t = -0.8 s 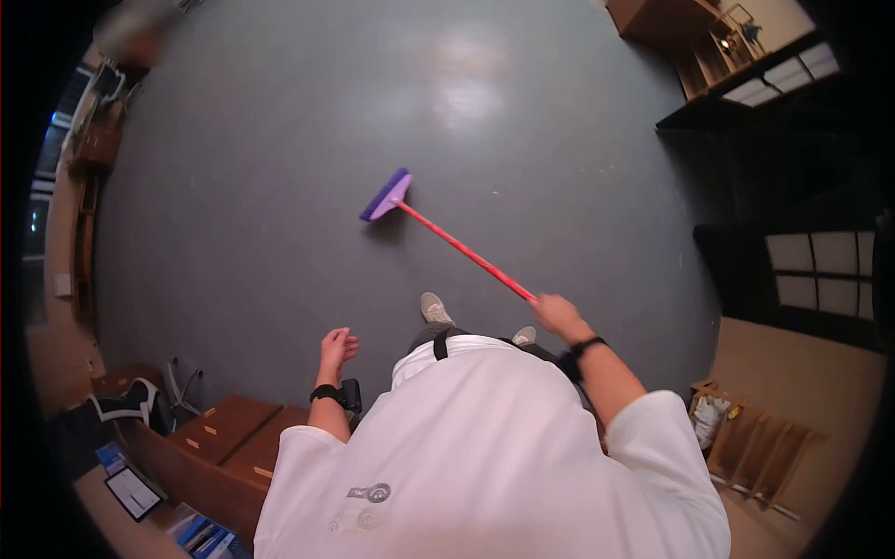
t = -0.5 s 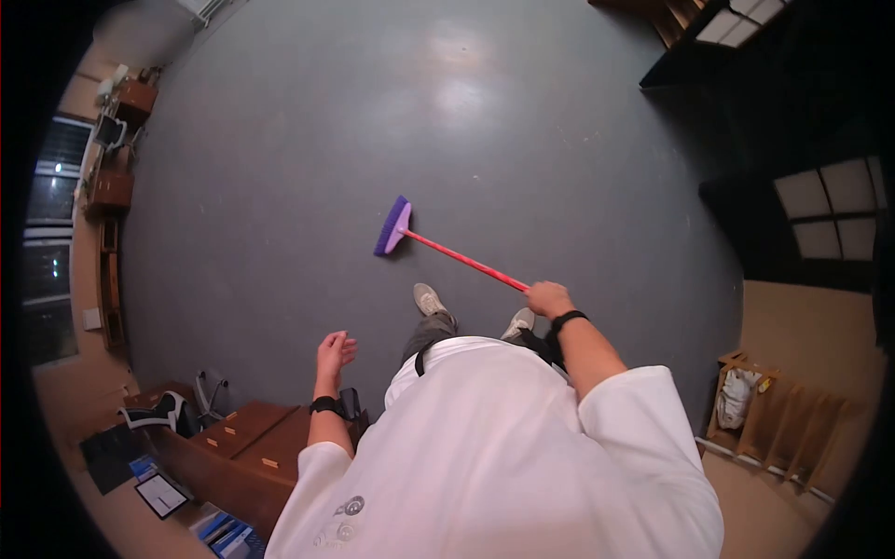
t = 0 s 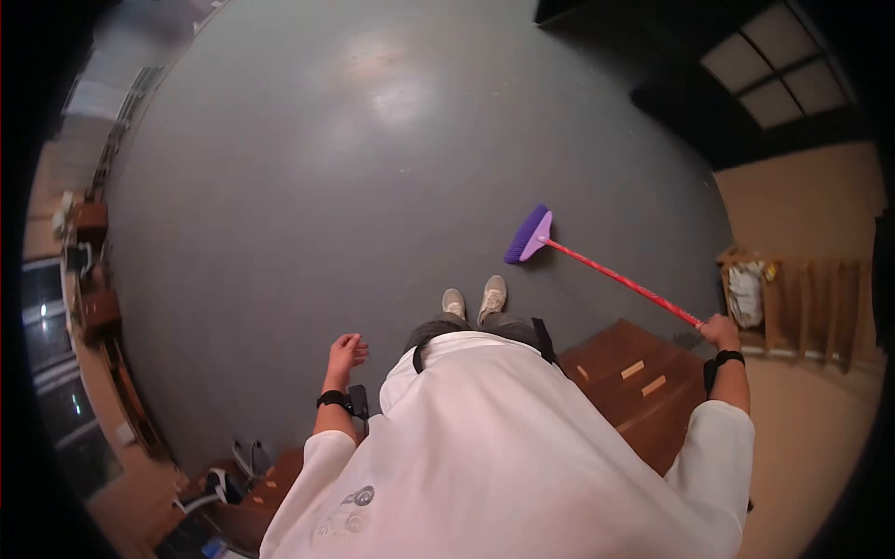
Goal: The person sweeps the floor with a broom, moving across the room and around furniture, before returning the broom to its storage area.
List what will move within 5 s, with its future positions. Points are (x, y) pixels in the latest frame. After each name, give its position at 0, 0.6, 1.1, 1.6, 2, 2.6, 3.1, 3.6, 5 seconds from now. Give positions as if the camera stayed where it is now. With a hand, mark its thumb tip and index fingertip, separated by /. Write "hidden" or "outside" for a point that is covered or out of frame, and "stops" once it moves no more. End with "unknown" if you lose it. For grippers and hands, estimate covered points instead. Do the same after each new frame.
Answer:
purple broom with red handle: (587, 261) (533, 255) (624, 272) (746, 304) (787, 304) (780, 294) (799, 325) (780, 368) hidden
left hand: (358, 336)/(361, 338) (369, 324)/(370, 326) (432, 292)/(427, 294) (516, 265)/(507, 269) (577, 187)/(568, 188) (676, 153)/(668, 154) (668, 194)/(658, 195) (740, 202)/(734, 199) (611, 251)/(604, 257)
right hand: (698, 324)/(709, 325) (630, 329)/(639, 335) (698, 323)/(704, 325) (783, 356)/(787, 359) (801, 351)/(801, 352) (796, 349)/(797, 351) (808, 367)/(807, 368) (786, 430)/(786, 436) (730, 238)/(728, 234)

